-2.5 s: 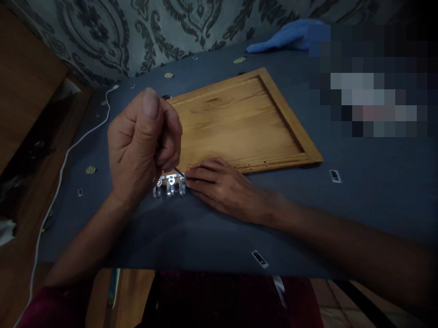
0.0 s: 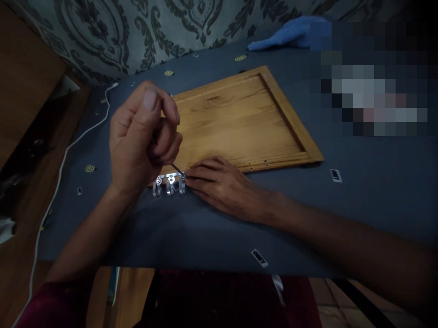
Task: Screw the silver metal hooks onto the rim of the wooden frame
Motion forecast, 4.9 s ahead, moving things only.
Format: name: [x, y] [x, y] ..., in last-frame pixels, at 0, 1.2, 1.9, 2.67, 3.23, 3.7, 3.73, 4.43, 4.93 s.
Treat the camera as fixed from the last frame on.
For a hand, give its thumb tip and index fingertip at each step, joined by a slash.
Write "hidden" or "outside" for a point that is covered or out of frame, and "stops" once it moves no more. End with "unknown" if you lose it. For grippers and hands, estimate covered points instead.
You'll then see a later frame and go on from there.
yellow and black screwdriver: [168, 161] [174, 169] [169, 170] [205, 172] [195, 159] [192, 156] [192, 156] [244, 173] [233, 172]
left hand: [167, 80]/[178, 127] [189, 110]/[187, 152] unknown
right hand: [191, 187]/[183, 184] [190, 189]/[183, 187] [190, 188]/[182, 185] [187, 178]/[185, 170] [183, 161]/[185, 168] [190, 165]/[186, 153] [191, 165]/[187, 151] [202, 164]/[199, 151] [206, 163]/[198, 151]

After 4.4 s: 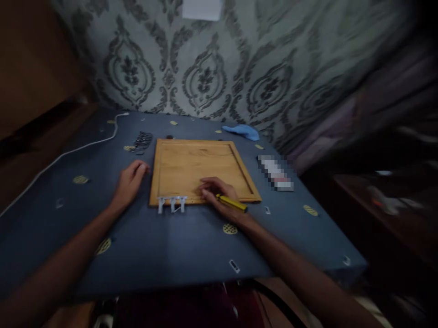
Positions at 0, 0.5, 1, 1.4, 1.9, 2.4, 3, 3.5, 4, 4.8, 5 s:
yellow and black screwdriver: [229, 201] [219, 200] [220, 199] [222, 196] [203, 188] [181, 170] [181, 172] [184, 172] [194, 171] [202, 172] [204, 172]
right hand: [202, 191]/[199, 182] [202, 192]/[197, 182] [202, 193]/[197, 183] [204, 189]/[200, 181] [191, 190]/[182, 180] [193, 202]/[185, 197] [190, 209]/[179, 203] stops

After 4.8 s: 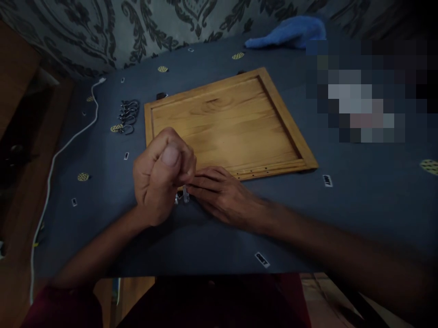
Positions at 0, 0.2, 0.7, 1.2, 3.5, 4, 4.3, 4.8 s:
yellow and black screwdriver: [171, 169] [173, 170] [173, 181] [166, 174] hidden hidden [167, 171] [165, 173]
left hand: [185, 141]/[186, 174] [168, 126]/[172, 165] [151, 126]/[164, 168] [160, 136]/[167, 170] unknown
right hand: [194, 197]/[178, 192] [196, 199]/[182, 192] [197, 201]/[183, 195] [196, 200]/[183, 196] [195, 202]/[184, 196] [183, 206]/[185, 198] [186, 203]/[186, 202] [186, 203]/[186, 200]

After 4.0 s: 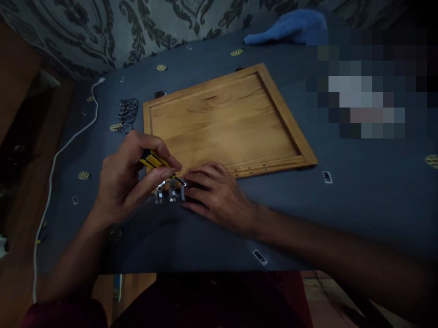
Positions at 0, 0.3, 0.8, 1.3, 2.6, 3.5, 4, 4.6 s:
yellow and black screwdriver: hidden [161, 167] [159, 168] [159, 164] [160, 165] [154, 160] [156, 165] [162, 166]

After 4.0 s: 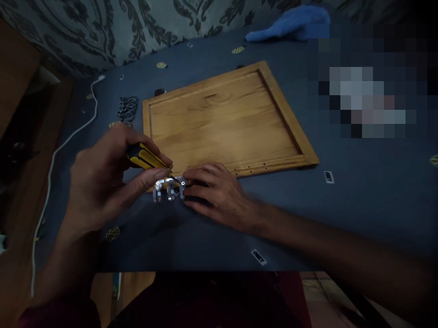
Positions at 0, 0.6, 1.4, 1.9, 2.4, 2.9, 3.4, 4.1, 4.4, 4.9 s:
yellow and black screwdriver: [154, 162] [159, 164] [161, 168] [164, 167] [165, 173] [144, 163] [151, 164] [155, 170] stops
left hand: [168, 170]/[159, 153] [171, 172]/[166, 156] [164, 177]/[178, 148] [182, 175]/[185, 147] [178, 179]/[195, 153] [160, 168]/[164, 126] [165, 170]/[167, 136] [164, 177]/[167, 143] [168, 177]/[173, 157] [172, 168]/[171, 167]

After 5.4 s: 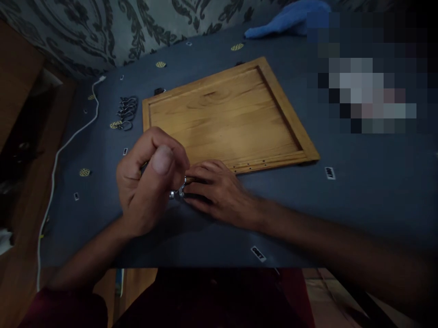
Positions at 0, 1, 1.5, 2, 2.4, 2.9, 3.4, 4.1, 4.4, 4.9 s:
yellow and black screwdriver: [152, 170] [160, 171] [129, 156] [137, 167] [126, 174] [130, 173] [132, 170] [138, 168] [141, 170] [125, 173]
left hand: [178, 146]/[186, 167] [186, 156]/[184, 168] [123, 117]/[127, 141] [118, 115]/[132, 139] [107, 126]/[124, 146] [113, 128]/[127, 147] [114, 131]/[127, 148] [125, 125]/[135, 145] [131, 124]/[139, 150] [113, 128]/[123, 150]
right hand: [184, 198]/[182, 193] [185, 198]/[180, 192] [185, 198]/[183, 195] [185, 200]/[185, 195] [178, 206]/[173, 190] [180, 202]/[169, 186] [181, 193]/[168, 166] stops

